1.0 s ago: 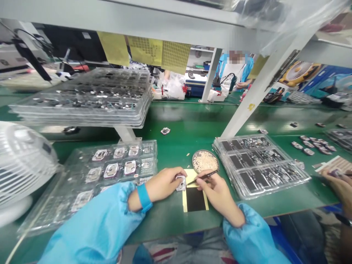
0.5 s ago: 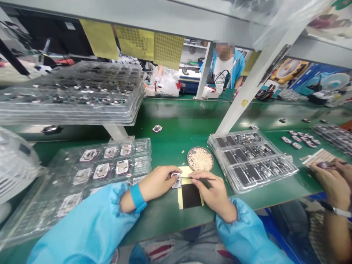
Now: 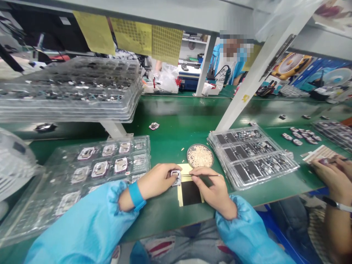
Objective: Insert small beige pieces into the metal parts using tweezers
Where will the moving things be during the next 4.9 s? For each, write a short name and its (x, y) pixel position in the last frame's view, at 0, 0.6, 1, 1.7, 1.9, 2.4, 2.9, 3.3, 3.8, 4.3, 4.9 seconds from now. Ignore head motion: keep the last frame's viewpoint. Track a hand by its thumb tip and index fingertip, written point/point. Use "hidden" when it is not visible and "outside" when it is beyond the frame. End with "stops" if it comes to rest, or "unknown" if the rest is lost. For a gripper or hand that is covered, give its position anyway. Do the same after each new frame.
black tweezers: (200, 175) (208, 179) (291, 151) (268, 142) (264, 142) (257, 149) (201, 169) (202, 167) (200, 167) (201, 167) (197, 160)
purple-rimmed metal housing: (175, 177) (176, 177) (180, 174) (183, 177) (183, 177) (183, 172) (185, 170) (187, 169) (187, 169) (186, 169) (182, 163)
small circuit board: hidden hidden hidden hidden hidden (247, 147) (187, 169) (188, 168) (187, 168) (186, 169) (182, 162)
left hand: (176, 175)/(183, 172) (176, 176)/(182, 172) (186, 173)/(184, 169) (192, 174)/(189, 174) (188, 167)/(188, 172) (186, 171)/(187, 165) (183, 171)/(188, 161) (186, 176)/(187, 159) (186, 177)/(187, 159) (185, 176)/(188, 161) (186, 170)/(184, 156)
right hand: (195, 178)/(193, 176) (197, 182)/(197, 182) (278, 153)/(264, 154) (259, 145)/(262, 144) (258, 147)/(262, 142) (244, 152)/(245, 145) (192, 172)/(192, 181) (192, 170)/(193, 181) (192, 170)/(193, 180) (193, 169)/(194, 179) (186, 165)/(188, 159)

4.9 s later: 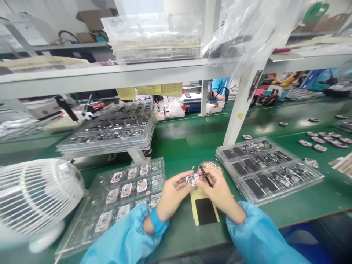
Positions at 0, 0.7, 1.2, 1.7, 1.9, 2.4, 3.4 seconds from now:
black tweezers: (206, 176) (207, 179) (206, 179) (207, 179) (207, 181) (213, 174) (216, 176)
purple-rimmed metal housing: (193, 180) (194, 181) (195, 183) (196, 185) (196, 186) (195, 184) (181, 170)
small circuit board: (193, 179) (194, 181) (195, 182) (195, 183) (195, 183) (195, 184) (181, 170)
left hand: (196, 186)/(194, 173) (198, 187)/(196, 174) (198, 189)/(197, 177) (198, 188)/(201, 183) (199, 189)/(201, 183) (196, 187)/(198, 181) (179, 168)/(182, 164)
right hand: (196, 181)/(198, 176) (198, 183)/(199, 178) (197, 184)/(198, 178) (195, 185)/(201, 187) (196, 185)/(202, 189) (203, 176)/(202, 176) (213, 175)/(211, 176)

